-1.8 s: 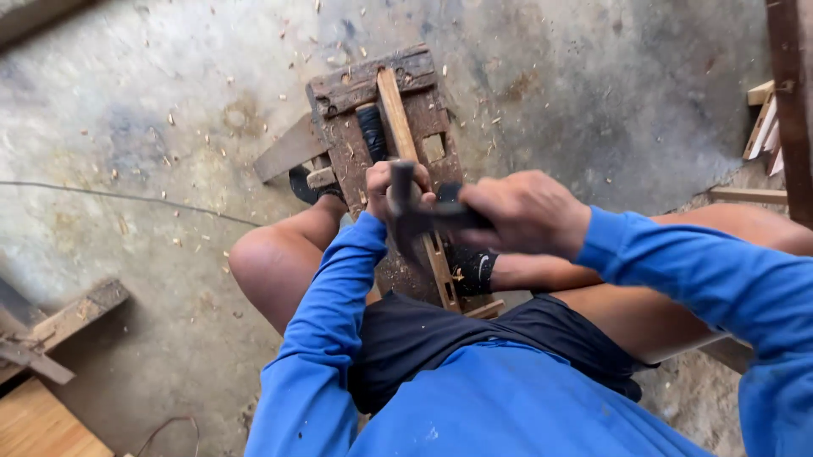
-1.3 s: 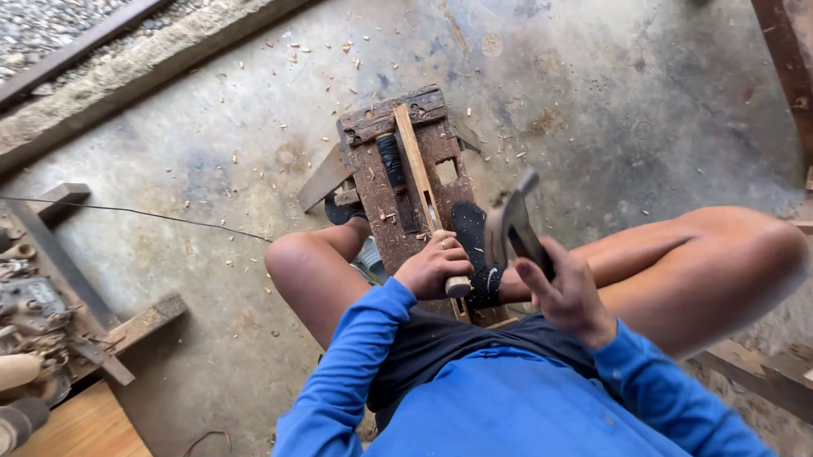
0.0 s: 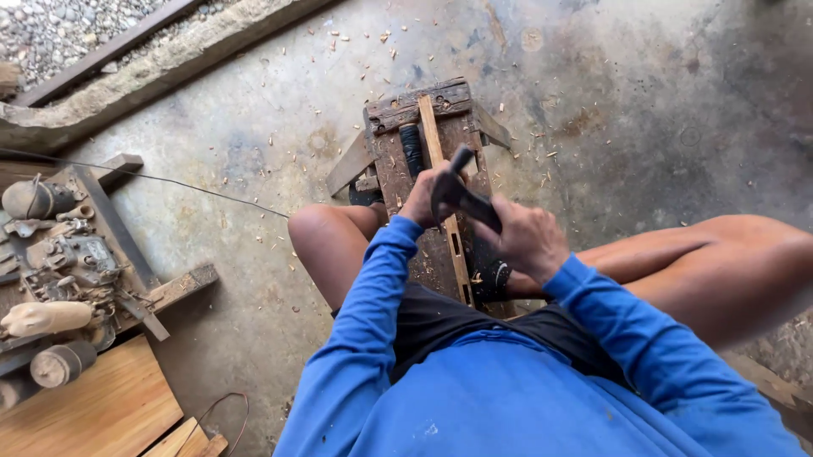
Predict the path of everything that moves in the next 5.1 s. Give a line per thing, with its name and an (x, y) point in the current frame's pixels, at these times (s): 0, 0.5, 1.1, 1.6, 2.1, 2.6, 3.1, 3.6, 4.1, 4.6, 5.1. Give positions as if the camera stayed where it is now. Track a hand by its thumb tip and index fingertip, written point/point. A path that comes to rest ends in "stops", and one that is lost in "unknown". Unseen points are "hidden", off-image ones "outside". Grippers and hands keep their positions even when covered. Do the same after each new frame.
claw hammer with dark handle: (467, 202) (505, 217) (559, 260) (545, 244) (526, 228) (519, 203) (523, 229) (536, 254) (540, 261) (546, 253) (557, 275)
chisel with light wooden handle: (450, 202) (447, 241) (425, 137) (415, 146) (406, 149) (438, 164) (457, 232) (415, 162) (432, 164) (450, 113) (422, 122)
left hand: (464, 202)/(463, 182) (464, 238)/(465, 229) (435, 111)/(429, 109) (428, 153)/(413, 128) (437, 145)/(418, 132) (465, 158)/(451, 151) (475, 247)/(480, 239) (452, 155)/(434, 151) (468, 165)/(452, 156) (481, 120)/(465, 108) (420, 79)/(428, 91)
right hand: (474, 227)/(494, 212) (497, 241)/(514, 240) (550, 273)/(542, 286) (540, 258)/(531, 273) (523, 242)/(516, 259) (512, 228)/(508, 233) (513, 254)/(512, 257) (530, 275)/(521, 275) (533, 283)/(527, 286) (540, 278)/(532, 278) (552, 292)/(542, 298)

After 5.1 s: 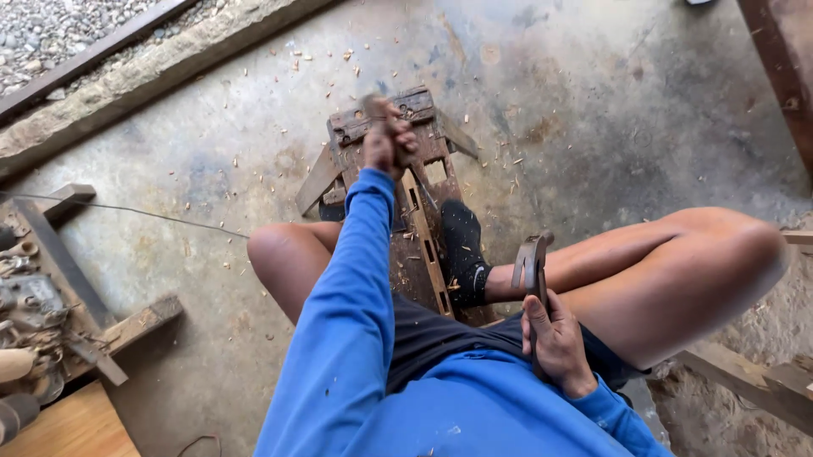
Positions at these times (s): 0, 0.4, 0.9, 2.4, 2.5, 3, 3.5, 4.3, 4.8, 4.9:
claw hammer with dark handle: (535, 279) (533, 279) (531, 280) (527, 279) (527, 278) (519, 279) (520, 281) (484, 212) (519, 258) (512, 251)
chisel with light wooden handle: (394, 142) (384, 143) (418, 160) (404, 115) (409, 118) (404, 115) (402, 125) (398, 128) (437, 234) (419, 218)
left hand: (389, 101)/(398, 113) (407, 130)/(397, 132) (442, 153)/(430, 146) (427, 100)/(415, 96) (432, 103)/(418, 98) (427, 103)/(421, 111) (428, 117)/(420, 120) (425, 130)/(411, 121) (460, 234)/(454, 232) (445, 212)/(434, 213)
right hand: (531, 296)/(522, 304) (529, 300)/(521, 309) (528, 301)/(519, 309) (527, 302)/(516, 311) (527, 301)/(516, 310) (518, 303)/(508, 312) (520, 303)/(508, 312) (469, 244)/(480, 246) (513, 271)/(506, 274) (507, 276)/(501, 275)

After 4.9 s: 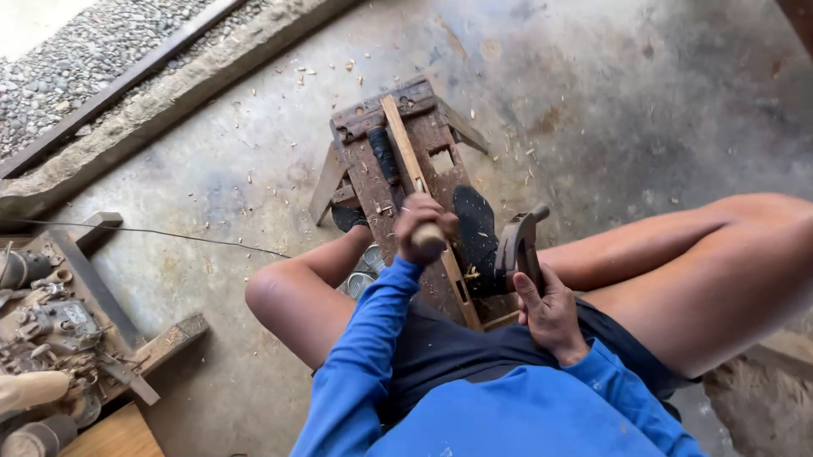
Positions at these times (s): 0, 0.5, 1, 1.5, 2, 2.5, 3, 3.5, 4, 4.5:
claw hammer with dark handle: (522, 254) (505, 250) (507, 208) (466, 237) (510, 222) (504, 229) (494, 246) (464, 274) (466, 269) (463, 298)
chisel with light wooden handle: (424, 228) (395, 199) (404, 197) (414, 204) (439, 228) (385, 215) (415, 226) (437, 224) (424, 215) (443, 229)
left hand: (450, 220)/(438, 222) (424, 188)/(413, 187) (430, 186)/(421, 185) (439, 192)/(429, 190) (454, 235)/(454, 226) (415, 207)/(393, 203) (437, 226)/(417, 205) (477, 231)/(447, 213) (447, 219)/(443, 208) (465, 224)/(456, 220)
right hand: (519, 279)/(514, 280) (502, 274)/(502, 274) (497, 242)/(504, 228) (460, 261)/(473, 234) (504, 248)/(511, 251) (499, 249)/(504, 259) (489, 267)/(495, 263) (479, 297)/(487, 270) (483, 287)/(485, 260) (483, 292)/(480, 277)

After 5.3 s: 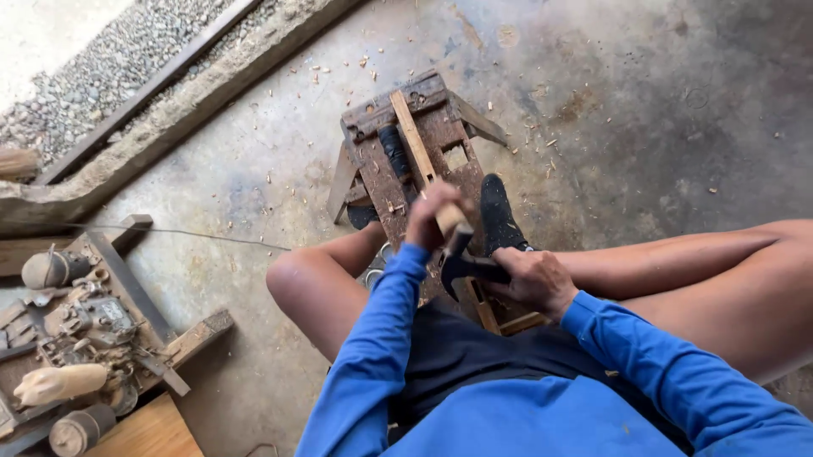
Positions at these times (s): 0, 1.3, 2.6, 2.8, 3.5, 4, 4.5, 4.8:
claw hammer with dark handle: (470, 268) (483, 294) (474, 282) (481, 280) (495, 261) (508, 242) (434, 186) (505, 226)
chisel with light wooden handle: (445, 211) (449, 235) (450, 235) (446, 225) (405, 151) (427, 165) (433, 190) (436, 206)
left hand: (463, 204)/(454, 198) (468, 232)/(464, 228) (465, 241)/(466, 231) (465, 228)/(462, 218) (435, 146)/(420, 139) (448, 168)/(438, 150) (420, 158)/(426, 153) (457, 197)/(444, 177)
right hand: (490, 282)/(499, 261) (507, 296)/(506, 284) (497, 301)/(496, 281) (499, 291)/(500, 279) (484, 279)/(504, 270) (473, 238)/(487, 224) (445, 213)/(466, 200) (493, 247)/(505, 243)

